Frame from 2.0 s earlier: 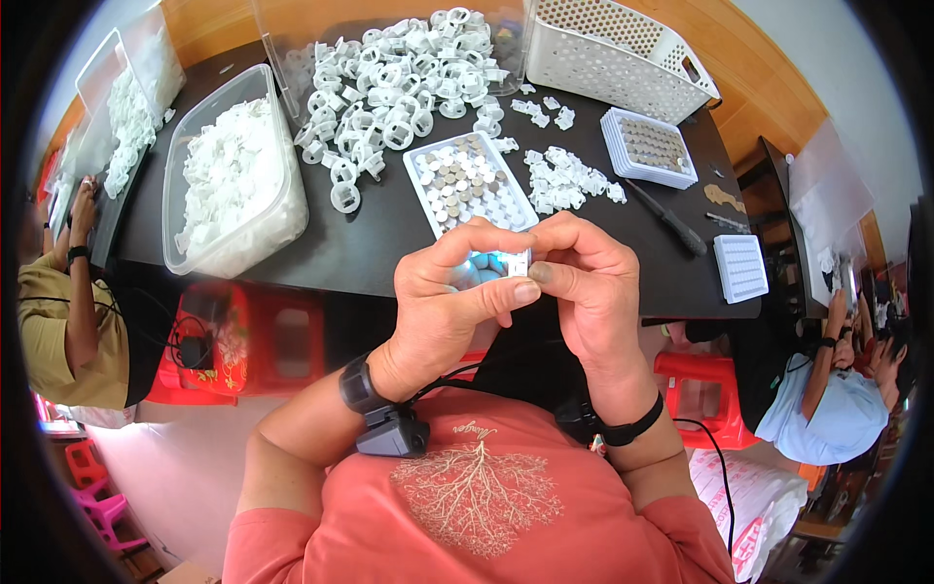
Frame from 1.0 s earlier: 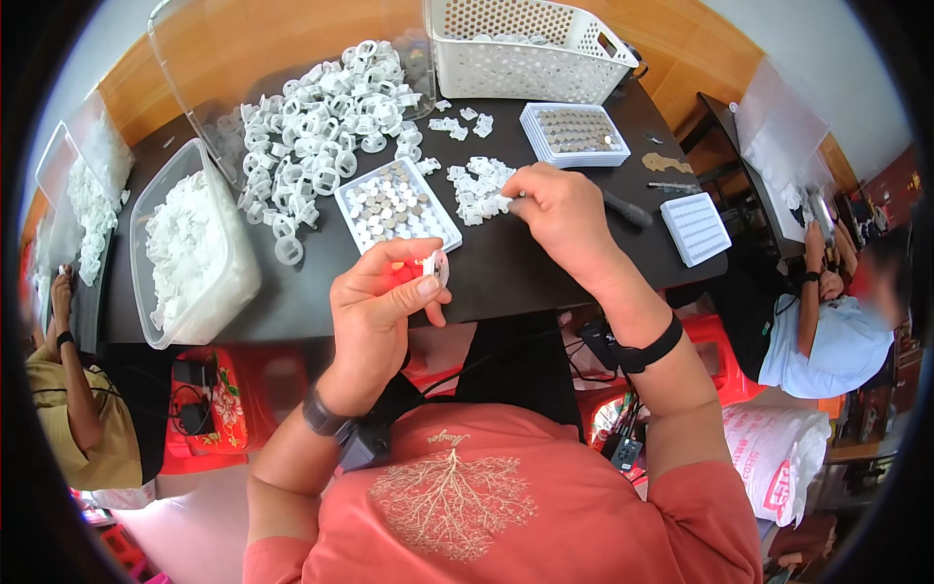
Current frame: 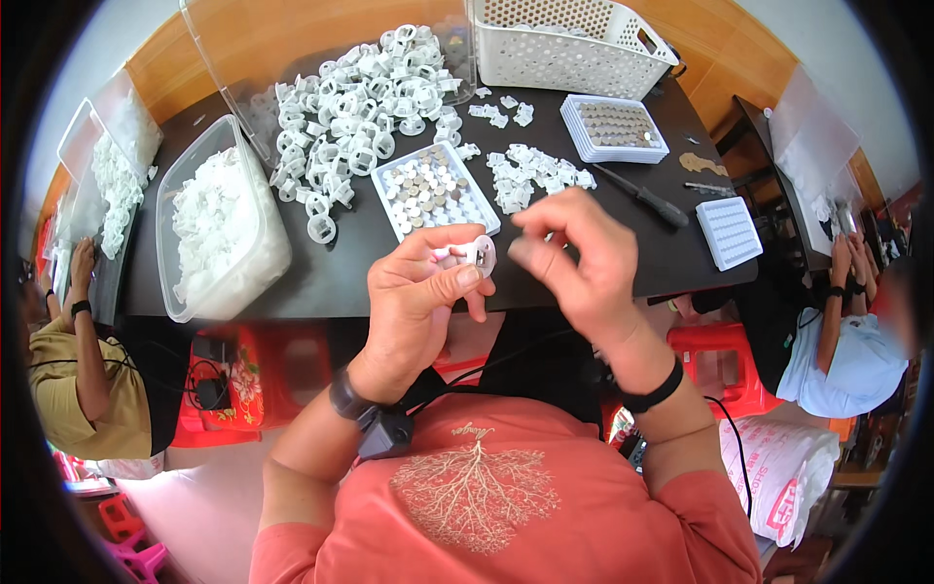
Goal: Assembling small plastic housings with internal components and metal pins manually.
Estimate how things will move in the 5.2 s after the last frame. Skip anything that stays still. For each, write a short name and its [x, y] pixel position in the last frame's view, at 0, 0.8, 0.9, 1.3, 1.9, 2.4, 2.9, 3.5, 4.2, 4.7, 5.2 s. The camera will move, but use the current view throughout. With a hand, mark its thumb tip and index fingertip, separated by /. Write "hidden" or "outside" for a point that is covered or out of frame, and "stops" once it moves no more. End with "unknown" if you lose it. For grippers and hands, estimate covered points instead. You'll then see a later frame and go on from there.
white plastic ring housing with LED: [480, 255] [472, 254] [475, 256] [480, 259] [470, 178] [456, 201] [454, 210] [458, 233] [462, 245] [479, 248] outside
small white plastic cover: hidden [555, 239] [555, 239] [554, 240] [496, 266] [430, 296] [443, 300] [462, 235] [466, 247] hidden hidden
left hand: [477, 271]/[478, 236] [462, 261]/[467, 233] [463, 263]/[469, 236] [467, 265]/[473, 242] [456, 181]/[456, 160] [425, 203]/[447, 177] [424, 214]/[444, 185] [438, 241]/[455, 210] [441, 249]/[461, 223] [462, 250]/[478, 225] [431, 255]/[456, 234]
right hand: [527, 243]/[528, 223] [581, 219]/[589, 208] [589, 228]/[594, 219] [564, 249]/[566, 241] [479, 259]/[475, 250] [444, 295]/[438, 280] [456, 297]/[467, 285] [474, 227]/[482, 235] [480, 245]/[490, 243] [483, 245]/[504, 248] outside/[598, 2]

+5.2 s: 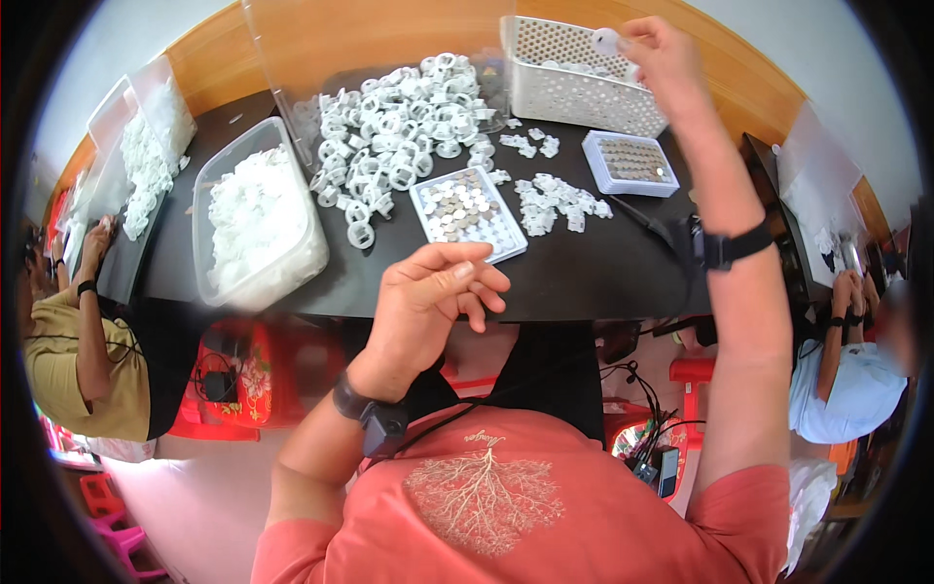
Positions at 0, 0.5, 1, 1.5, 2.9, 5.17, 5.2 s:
white plastic ring housing: [360, 235] [360, 235] [427, 219] [488, 270] [446, 270] [457, 279] [458, 278]
left hand: [463, 264]/[484, 248] [447, 324]/[463, 319] [409, 263]/[415, 229] [482, 292]/[487, 250] [450, 293]/[449, 254] [455, 297]/[459, 269] [455, 298]/[459, 270]
right hand: [610, 43]/[613, 48] [372, 224]/[355, 224] [440, 210]/[446, 208] [500, 261]/[502, 248] [496, 239]/[497, 231] [467, 287]/[480, 278] [467, 289]/[480, 277]

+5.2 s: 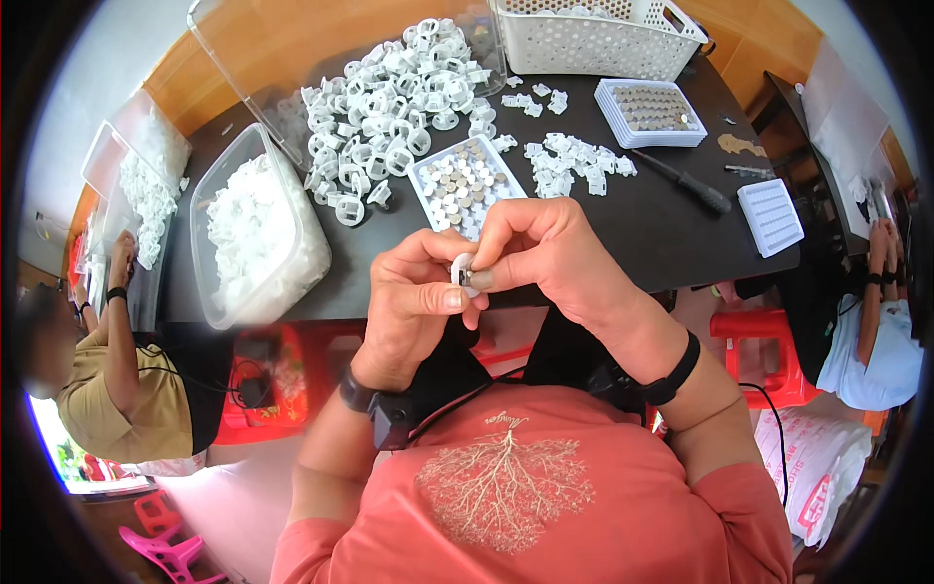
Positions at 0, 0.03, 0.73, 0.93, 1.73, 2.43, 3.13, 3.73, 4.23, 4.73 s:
white plastic ring housing: [464, 273] [464, 272] [466, 263] [462, 261] [456, 261] [465, 268] [470, 273] [486, 269] [485, 260] [479, 255]
silver button battery: [467, 276] [467, 275] [470, 264] [466, 264] [462, 267] [468, 271] [474, 276] [491, 272] [489, 263] [484, 256]
left hand: [465, 292]/[468, 258] [465, 293]/[468, 259] [465, 283]/[470, 247] [456, 280]/[465, 246] [444, 279]/[460, 234] [466, 288]/[470, 245] [467, 294]/[473, 253] [483, 290]/[485, 244] [478, 284]/[484, 233] [466, 271]/[478, 223]
right hand: [478, 280]/[491, 269] [477, 282]/[490, 267] [476, 265]/[467, 234] [476, 260]/[468, 236] [481, 272]/[483, 263] [491, 279]/[493, 267] [484, 279]/[499, 278] [499, 269]/[510, 255] [506, 268]/[508, 236] [506, 264]/[510, 255]

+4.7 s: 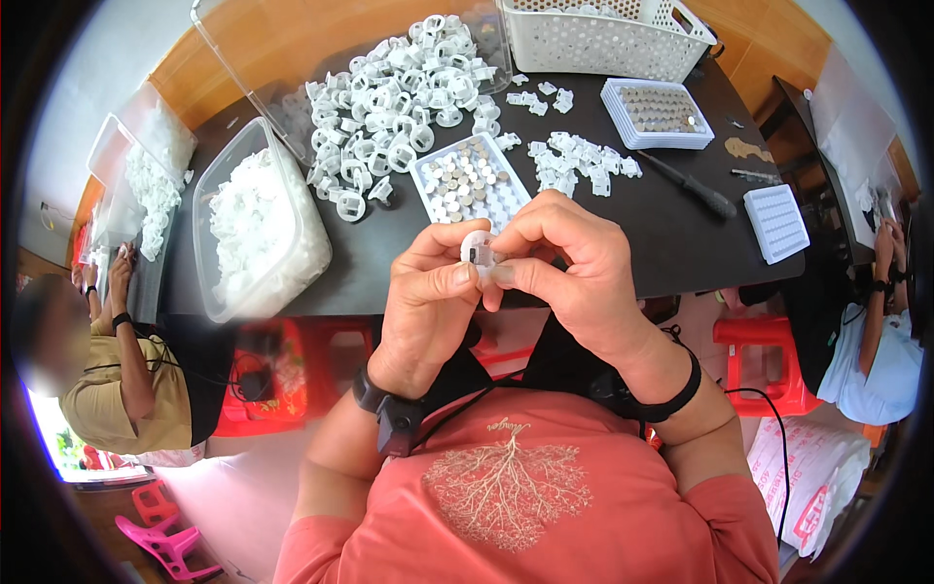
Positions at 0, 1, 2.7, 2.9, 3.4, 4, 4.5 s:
white plastic ring housing: [479, 254] [480, 259] [475, 231] [478, 232] [482, 237] [474, 247] [455, 237]
silver button battery: [483, 255] [486, 262] [480, 235] [482, 236] [486, 238] [477, 248] [455, 238]
left hand: [464, 270]/[478, 222] [469, 277]/[481, 231] [464, 254]/[470, 199] [472, 255]/[474, 201] [479, 259]/[482, 207] [465, 261]/[476, 224] [436, 248]/[456, 214]
right hand: [505, 264]/[509, 255] [508, 273]/[512, 264] [498, 241]/[499, 230] [499, 237]/[498, 234] [512, 232]/[508, 237] [483, 241]/[489, 236] [516, 174]/[509, 171]

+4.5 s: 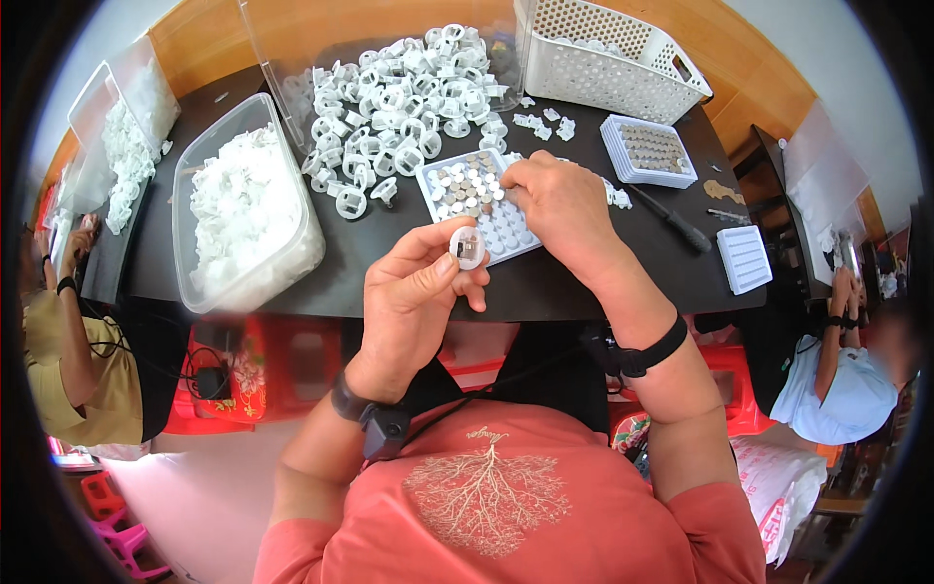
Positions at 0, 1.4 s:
white plastic ring housing: [467, 247] [456, 195]
silver button battery: [467, 248] [458, 196]
left hand: [449, 256]/[467, 225] [440, 202]/[454, 169]
right hand: [518, 192]/[512, 189] [446, 316]/[448, 315]

